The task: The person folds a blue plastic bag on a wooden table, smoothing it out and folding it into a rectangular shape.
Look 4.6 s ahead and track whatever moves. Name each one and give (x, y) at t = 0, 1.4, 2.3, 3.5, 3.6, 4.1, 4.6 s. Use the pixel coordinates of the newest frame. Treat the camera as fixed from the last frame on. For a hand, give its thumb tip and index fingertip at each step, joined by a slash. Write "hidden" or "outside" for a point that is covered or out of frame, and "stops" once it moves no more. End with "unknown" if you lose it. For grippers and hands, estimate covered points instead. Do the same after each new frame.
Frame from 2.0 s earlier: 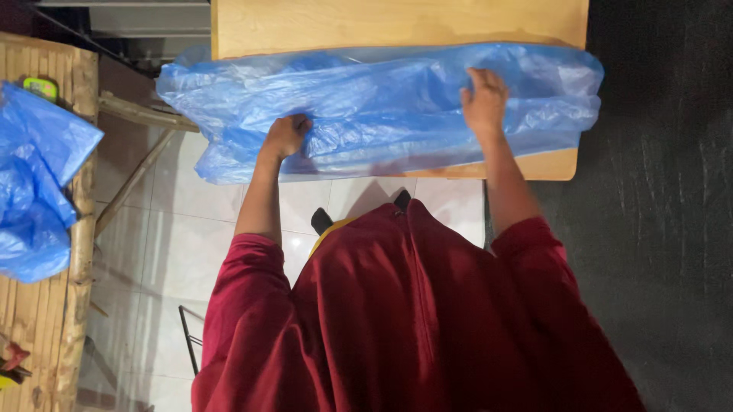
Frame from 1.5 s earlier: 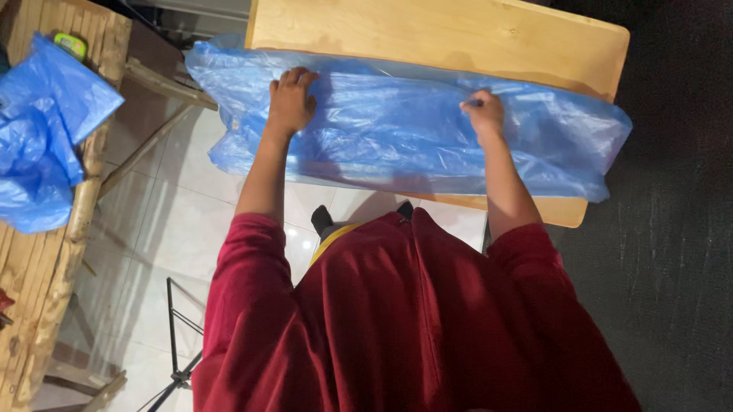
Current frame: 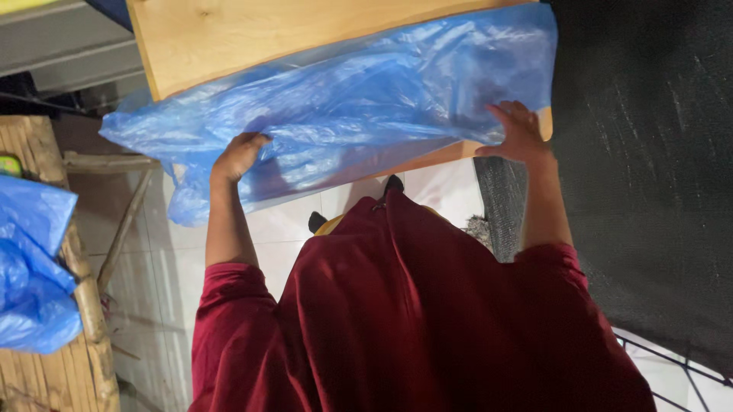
translucent blue plastic bag: (349, 105) (328, 133) (334, 120) (346, 115) (349, 114) (356, 103) (344, 105)
left hand: (266, 138)/(269, 137) (251, 164)/(245, 167) (295, 120)/(279, 100) (253, 164)/(242, 151) (254, 161)/(242, 143) (326, 138)/(315, 110) (350, 121)/(334, 92)
right hand: (479, 155)/(489, 108) (514, 96)/(524, 87) (377, 83)/(379, 57) (360, 116)/(353, 98) (360, 127)/(355, 114) (395, 132)/(397, 99) (477, 76)/(489, 52)

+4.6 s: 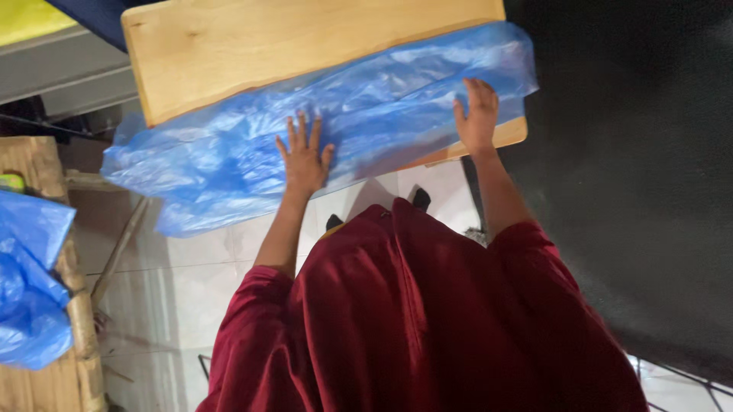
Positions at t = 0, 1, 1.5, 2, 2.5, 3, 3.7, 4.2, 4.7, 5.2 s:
translucent blue plastic bag: (326, 128) (292, 141) (299, 140) (305, 143) (304, 138) (297, 138) (299, 134) (304, 133) (323, 137) (259, 170)
left hand: (332, 144)/(316, 116) (369, 109)/(350, 92) (405, 116)/(387, 91) (404, 116)/(388, 91) (403, 116)/(387, 91) (403, 114)/(385, 89) (387, 111)/(373, 84) (335, 150)/(322, 127) (318, 145)/(304, 132) (227, 173)/(249, 141)
right hand: (455, 101)/(466, 79) (487, 47)/(484, 30) (524, 27)/(525, 13) (519, 52)/(507, 36) (542, 15)/(548, 14) (492, 83)/(482, 86) (516, 74)/(499, 74) (508, 66)/(504, 51) (491, 47)/(483, 5) (256, 152)/(236, 118)

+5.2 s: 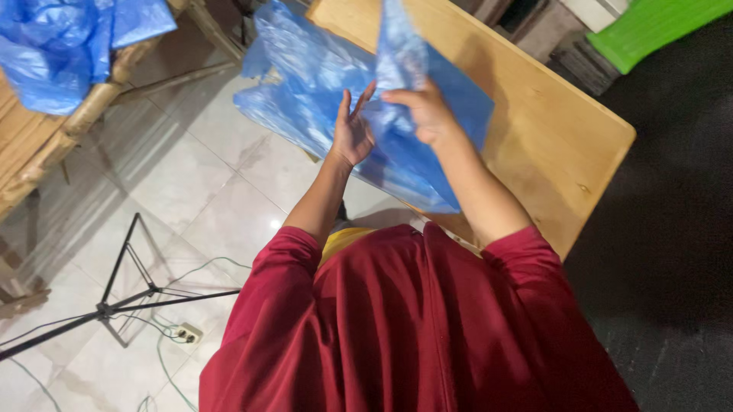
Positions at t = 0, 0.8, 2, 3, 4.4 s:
translucent blue plastic bag: (372, 112) (383, 126) (396, 113) (389, 119) (445, 130)
left hand: (344, 93)/(377, 84) (309, 87)/(345, 87) (316, 78)/(316, 71) (239, 38)/(223, 9) (427, 115)/(430, 81)
right hand: (386, 97)/(392, 58) (477, 133)/(501, 116) (424, 132)/(434, 104) (352, 119)/(350, 93) (492, 140)/(508, 120)

